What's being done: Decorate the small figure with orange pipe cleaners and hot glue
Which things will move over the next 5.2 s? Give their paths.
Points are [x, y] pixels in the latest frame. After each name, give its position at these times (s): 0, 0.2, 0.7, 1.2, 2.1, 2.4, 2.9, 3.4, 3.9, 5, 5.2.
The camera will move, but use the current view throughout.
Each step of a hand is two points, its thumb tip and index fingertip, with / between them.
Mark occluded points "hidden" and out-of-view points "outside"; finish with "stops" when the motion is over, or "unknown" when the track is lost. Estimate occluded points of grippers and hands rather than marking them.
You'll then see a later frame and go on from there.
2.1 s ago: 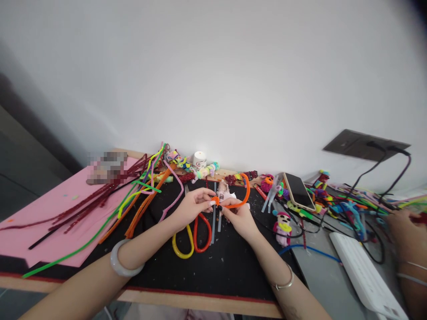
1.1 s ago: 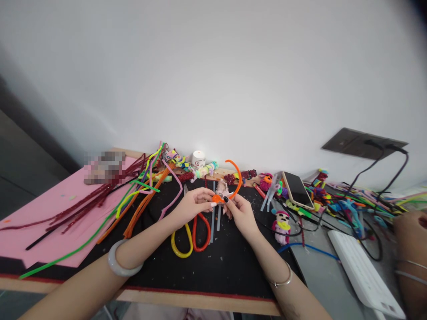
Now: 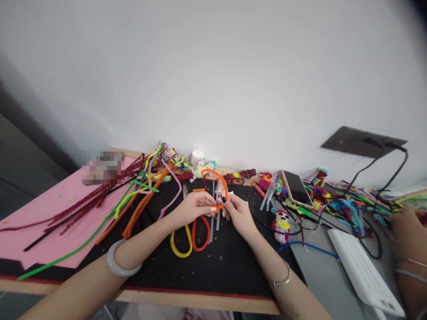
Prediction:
curved orange pipe cleaner: [225, 187] [220, 186] [207, 177] [200, 170] stops
pale pink hot glue gun: [221, 190] [221, 190] [224, 194] [235, 191] [234, 193] stops
left hand: [218, 209]/[216, 206] [219, 214]/[217, 210] [213, 199]/[211, 194] [206, 190]/[205, 186] stops
right hand: [223, 199]/[226, 209] [223, 199]/[225, 210] [235, 204]/[233, 189] [232, 197]/[231, 192] [226, 200]/[224, 197] [227, 200]/[225, 201] [227, 200]/[227, 204] [227, 200]/[229, 205] [227, 199]/[227, 204] [226, 201]/[228, 206] [225, 202]/[225, 203]

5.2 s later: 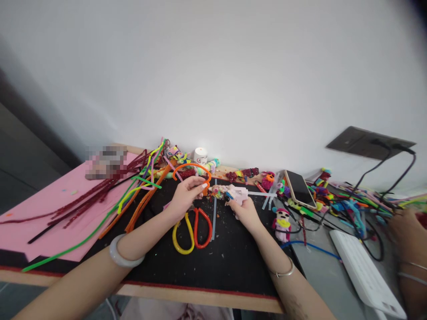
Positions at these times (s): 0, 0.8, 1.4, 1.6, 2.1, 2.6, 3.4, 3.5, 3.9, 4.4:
curved orange pipe cleaner: [201, 165] [201, 166] [214, 178] [224, 191] [240, 189] [242, 193] [241, 203] [241, 204] [239, 208] [238, 209]
pale pink hot glue gun: [236, 192] [232, 192] [227, 195] [225, 191] stops
left hand: [208, 186]/[206, 182] [207, 185]/[206, 182] [218, 203]/[217, 199] [221, 215]/[223, 214] [221, 210]/[220, 206] [219, 204]/[218, 201] [215, 196]/[213, 192] stops
right hand: [228, 200]/[227, 202] [233, 198]/[233, 190] [236, 197]/[233, 189] [228, 204]/[227, 203] [233, 200]/[234, 206] [233, 199]/[233, 205] [228, 203]/[225, 206] [227, 203]/[224, 206] [224, 205]/[220, 206] [222, 206]/[218, 207]

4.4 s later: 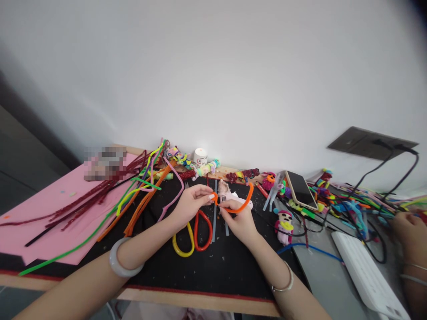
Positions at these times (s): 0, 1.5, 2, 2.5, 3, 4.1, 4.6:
curved orange pipe cleaner: [238, 211] [237, 215] [238, 215] [239, 214] [244, 208] [226, 184] [226, 182]
left hand: [215, 197]/[213, 192] [217, 200]/[214, 196] [217, 200]/[214, 197] [218, 199]/[214, 196] [217, 198]/[215, 193] [219, 203]/[218, 198] [220, 205]/[220, 198]
right hand: [222, 208]/[218, 208] [219, 210]/[214, 211] [219, 210]/[213, 209] [221, 208]/[215, 207] [226, 203]/[223, 203] [229, 198]/[228, 198] [229, 202]/[230, 210]

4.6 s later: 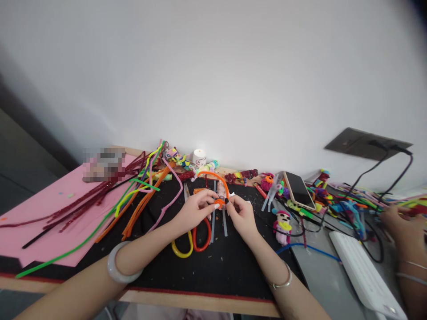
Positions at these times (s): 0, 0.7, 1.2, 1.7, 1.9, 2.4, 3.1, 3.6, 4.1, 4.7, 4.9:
curved orange pipe cleaner: [225, 183] [227, 185] [230, 185] [233, 184] [234, 184] [231, 185] [212, 172] [206, 168] stops
pale pink hot glue gun: [223, 192] [223, 192] [223, 192] [223, 192] [223, 192] [223, 192] [226, 198] [236, 191] [240, 195] stops
left hand: [219, 205]/[219, 199] [219, 208]/[220, 202] [220, 210]/[220, 204] [222, 214]/[220, 211] [223, 217]/[221, 214] [224, 220]/[222, 217] [215, 198]/[210, 195] [210, 192]/[207, 189] stops
right hand: [227, 203]/[229, 211] [229, 201]/[230, 210] [229, 203]/[234, 214] [232, 201]/[236, 213] [232, 202]/[237, 213] [231, 202]/[235, 213] [234, 206]/[232, 190] [233, 198]/[233, 192] [231, 199]/[233, 201] stops

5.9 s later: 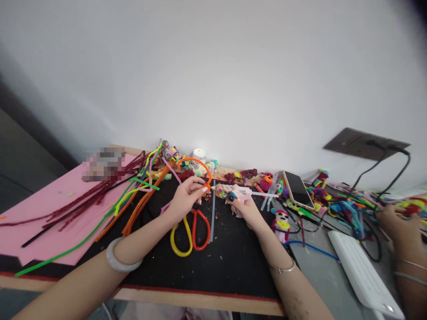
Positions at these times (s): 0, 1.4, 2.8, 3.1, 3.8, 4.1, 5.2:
curved orange pipe cleaner: [204, 164] [204, 164] [200, 162] [202, 162] [231, 183] [243, 191] [239, 205]
pale pink hot glue gun: [239, 193] [239, 193] [239, 192] [233, 192] [225, 192] stops
left hand: [208, 189]/[205, 184] [208, 188]/[205, 184] [205, 186]/[202, 182] [206, 187]/[203, 184] [218, 210]/[220, 210] [218, 206]/[218, 205] [214, 197]/[212, 194]
right hand: [230, 199]/[230, 202] [230, 199]/[230, 202] [231, 198]/[231, 197] [234, 198]/[234, 189] [229, 200]/[229, 201] [231, 200]/[232, 201] [226, 204]/[226, 210]

